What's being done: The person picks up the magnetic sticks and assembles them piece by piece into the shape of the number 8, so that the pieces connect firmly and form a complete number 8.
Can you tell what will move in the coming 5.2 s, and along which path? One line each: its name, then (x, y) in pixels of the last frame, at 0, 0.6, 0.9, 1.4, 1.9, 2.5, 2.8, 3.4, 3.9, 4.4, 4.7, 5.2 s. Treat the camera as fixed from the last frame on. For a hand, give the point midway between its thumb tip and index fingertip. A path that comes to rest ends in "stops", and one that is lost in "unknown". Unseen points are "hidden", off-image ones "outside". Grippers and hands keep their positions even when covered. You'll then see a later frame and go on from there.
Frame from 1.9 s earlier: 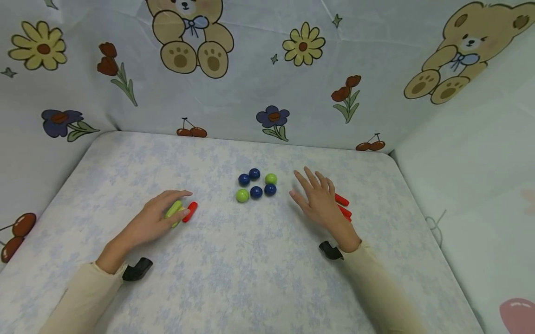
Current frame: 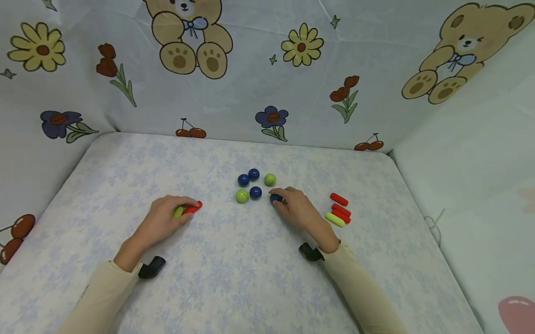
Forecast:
red magnetic stick: (192, 209) (204, 206) (217, 208) (237, 211) (250, 210) (254, 210) stops
blue magnetic ball: (276, 199) (276, 207) stops
left hand: (197, 212) (208, 212) (221, 213) (242, 214) (256, 213) (260, 213) (262, 213) (250, 202) (247, 195) (246, 198) (245, 201) (246, 207)
right hand: (274, 198) (276, 210) stops

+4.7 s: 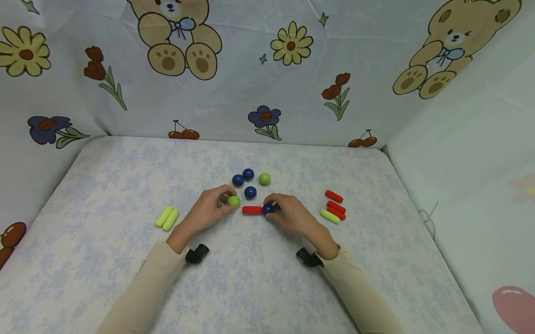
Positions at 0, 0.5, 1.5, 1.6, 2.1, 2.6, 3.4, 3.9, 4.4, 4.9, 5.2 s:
yellow-green magnetic stick: (164, 217) (164, 217) (164, 217) (164, 217) (164, 217) (164, 217) (163, 216) (160, 216) (178, 215) (202, 219) (215, 222)
left hand: (239, 201) (241, 207) (238, 208) (234, 208) (215, 210) (183, 210) (170, 216) (168, 217) (185, 214) (208, 218) (221, 221)

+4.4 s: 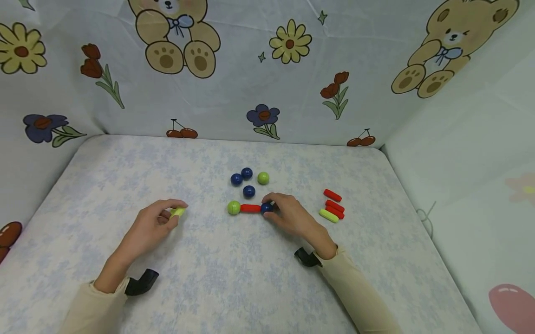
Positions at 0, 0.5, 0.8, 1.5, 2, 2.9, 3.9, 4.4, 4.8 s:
yellow-green magnetic stick: (176, 214) (200, 218) (213, 221) (227, 223) stops
left hand: (183, 213) (206, 217) (219, 220) (234, 221) (236, 222) (233, 211) stops

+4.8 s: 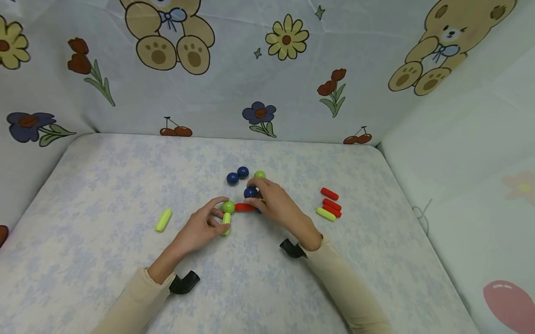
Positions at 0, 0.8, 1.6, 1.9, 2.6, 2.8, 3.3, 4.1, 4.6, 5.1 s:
blue magnetic ball: (251, 194) (243, 223) (233, 238) (231, 239) stops
yellow-green magnetic stick: (326, 214) (326, 214) (326, 214) (326, 214) (326, 214) (326, 214) (326, 214) (324, 213) (324, 213) (315, 216)
right hand: (249, 195) (241, 227) (234, 241) (232, 242) (241, 238) (251, 233) (287, 217) (322, 214) (327, 217) (316, 219)

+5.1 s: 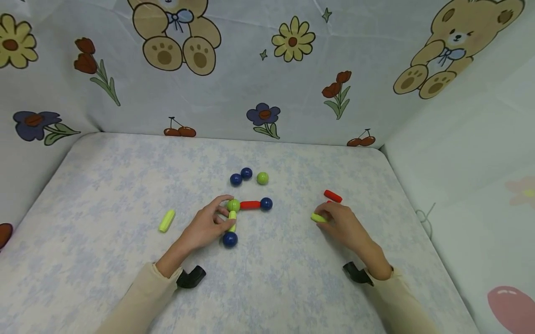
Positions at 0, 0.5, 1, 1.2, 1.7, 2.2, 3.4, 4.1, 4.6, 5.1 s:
yellow-green magnetic stick: (319, 218) (308, 216) (290, 217) (283, 218) (267, 223) (252, 233) stops
left hand: (237, 209) (238, 209) (238, 209) (237, 209) (237, 209) (238, 209) (243, 234) (243, 244) stops
right hand: (320, 221) (308, 219) (290, 219) (283, 221) (266, 227) (251, 237) (249, 239) (251, 234) (269, 192) (267, 177)

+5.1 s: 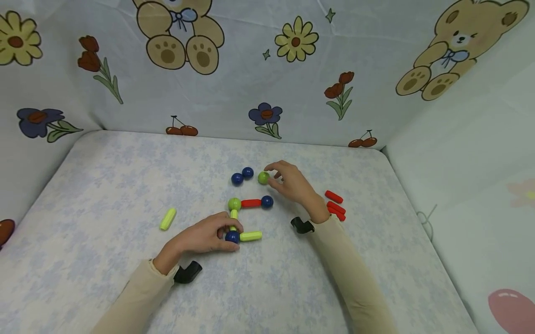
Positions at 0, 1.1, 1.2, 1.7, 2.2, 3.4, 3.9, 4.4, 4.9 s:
green magnetic ball: (263, 177) (271, 183) (273, 185) (277, 201) (271, 226) (268, 234) stops
right hand: (269, 176) (271, 184) (273, 186) (277, 204) (272, 229) (284, 228) (309, 213) (333, 211) (336, 213)

